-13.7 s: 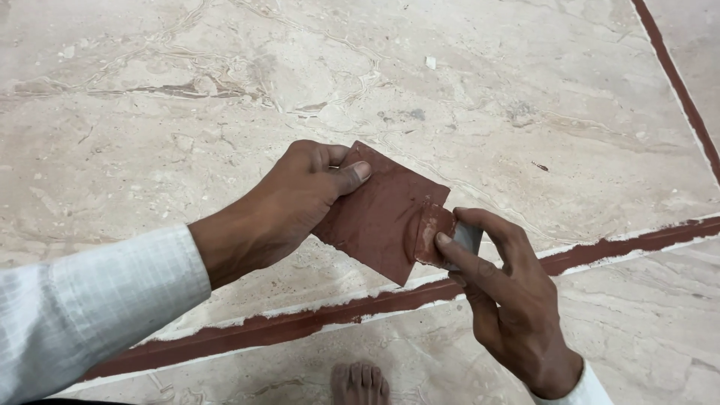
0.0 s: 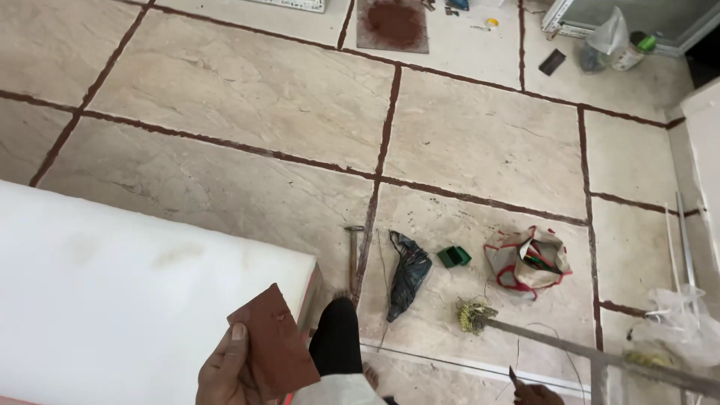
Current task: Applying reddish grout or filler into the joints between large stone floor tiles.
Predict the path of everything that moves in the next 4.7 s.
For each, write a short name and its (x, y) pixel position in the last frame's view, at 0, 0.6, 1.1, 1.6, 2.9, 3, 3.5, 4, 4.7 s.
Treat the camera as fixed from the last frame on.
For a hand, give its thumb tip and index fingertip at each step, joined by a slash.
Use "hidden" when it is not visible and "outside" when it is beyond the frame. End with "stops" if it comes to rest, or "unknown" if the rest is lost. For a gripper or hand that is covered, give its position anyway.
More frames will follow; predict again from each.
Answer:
small metal putty scraper: (514, 378) (495, 234) (483, 139) (473, 12) (385, 15) (383, 17) (382, 30) outside outside
square grout-covered plate: (273, 342) (269, 95) (322, 72) outside (361, 18) (361, 21) (359, 17) outside outside
left hand: (238, 329)/(260, 311) (236, 83)/(259, 89) (302, 60)/(311, 73) outside (348, 16)/(352, 22) (350, 19)/(353, 26) (351, 16)/(353, 22) outside/(352, 1) outside

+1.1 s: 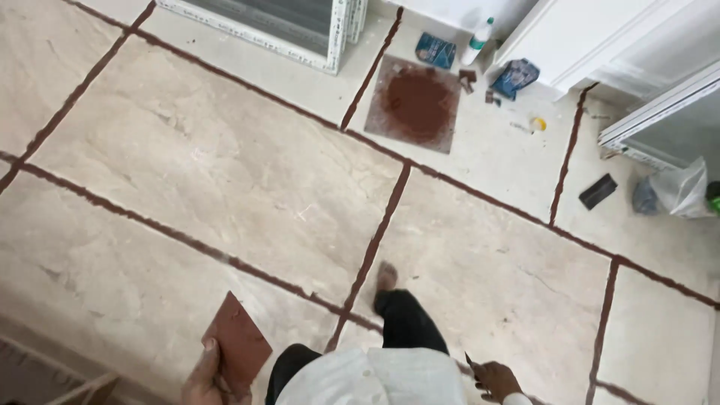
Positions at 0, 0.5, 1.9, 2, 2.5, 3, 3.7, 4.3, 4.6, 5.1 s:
small metal putty scraper: (470, 363) (499, 195) (407, 106) (404, 107) (403, 115) (402, 96) (401, 77) (404, 108) (404, 119) (407, 88)
square grout-covered plate: (237, 342) (310, 192) (369, 125) (369, 126) (369, 120) (370, 95) (381, 87) (367, 100) (364, 99) (380, 96)
left hand: (203, 341)/(226, 332) (290, 183)/(298, 187) (353, 122)/(357, 127) (357, 120)/(360, 126) (359, 115)/(362, 121) (362, 90)/(366, 93) (376, 79)/(382, 84) (359, 95)/(363, 101) (357, 94)/(360, 100) (373, 91)/(378, 94)
right hand: (474, 358)/(475, 363) (505, 195)/(508, 203) (405, 107)/(406, 107) (402, 108)/(404, 107) (400, 115)/(405, 118) (405, 92)/(404, 98) (402, 83)/(398, 76) (403, 104)/(406, 105) (400, 117)/(406, 119) (413, 86)/(410, 90)

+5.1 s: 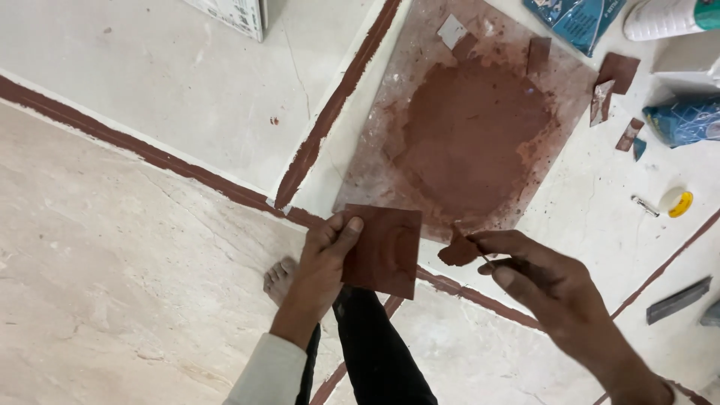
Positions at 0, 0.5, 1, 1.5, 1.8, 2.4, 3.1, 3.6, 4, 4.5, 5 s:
small metal putty scraper: (470, 249) (476, 298) (502, 205) (512, 91) (504, 100) (499, 127) (511, 90) (434, 107) (482, 65) (477, 122) (419, 159)
square grout-covered plate: (377, 250) (413, 285) (361, 249) (318, 266) (309, 268) (307, 262) (317, 260) (330, 246) (332, 238) (342, 246) (332, 256)
left hand: (357, 220)/(372, 217) (398, 242)/(418, 243) (337, 209)/(358, 213) (290, 235)/(300, 233) (282, 237)/(287, 232) (281, 229)/(289, 221) (291, 224)/(300, 220) (308, 216)/(326, 230) (307, 206)/(323, 222) (313, 215)/(329, 221) (304, 223)/(306, 227)
right hand: (492, 280)/(475, 250) (459, 327)/(460, 293) (500, 199)/(496, 197) (514, 98)/(516, 84) (509, 101)/(500, 88) (501, 130)/(503, 119) (514, 93)/(511, 84) (441, 123)/(432, 108) (483, 68)/(487, 55) (474, 122)/(469, 106) (431, 160)/(426, 146)

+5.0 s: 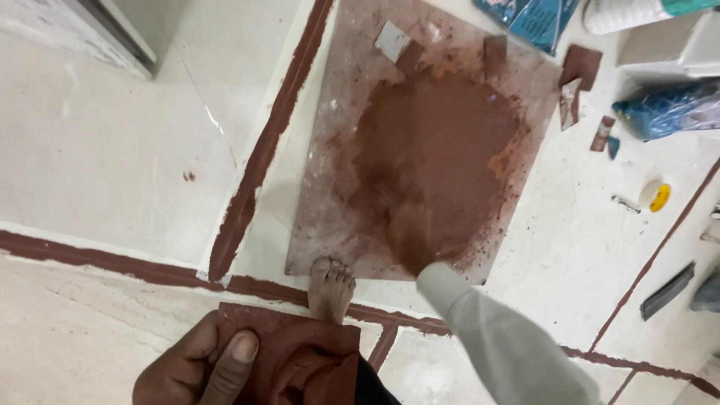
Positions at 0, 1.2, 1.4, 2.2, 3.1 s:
small metal putty scraper: (388, 202) (494, 202) (413, 240) (444, 178) (399, 229)
square grout-covered plate: (288, 367) (298, 381) (314, 379) (323, 369) (319, 388)
left hand: (244, 330)/(251, 328) (262, 335)/(269, 332) (283, 336)/(292, 321) (283, 334)/(297, 318) (280, 345)/(297, 325)
right hand: (402, 203)/(395, 186) (501, 209)/(494, 193) (417, 250)/(415, 235) (445, 177)/(445, 178) (402, 238)/(406, 238)

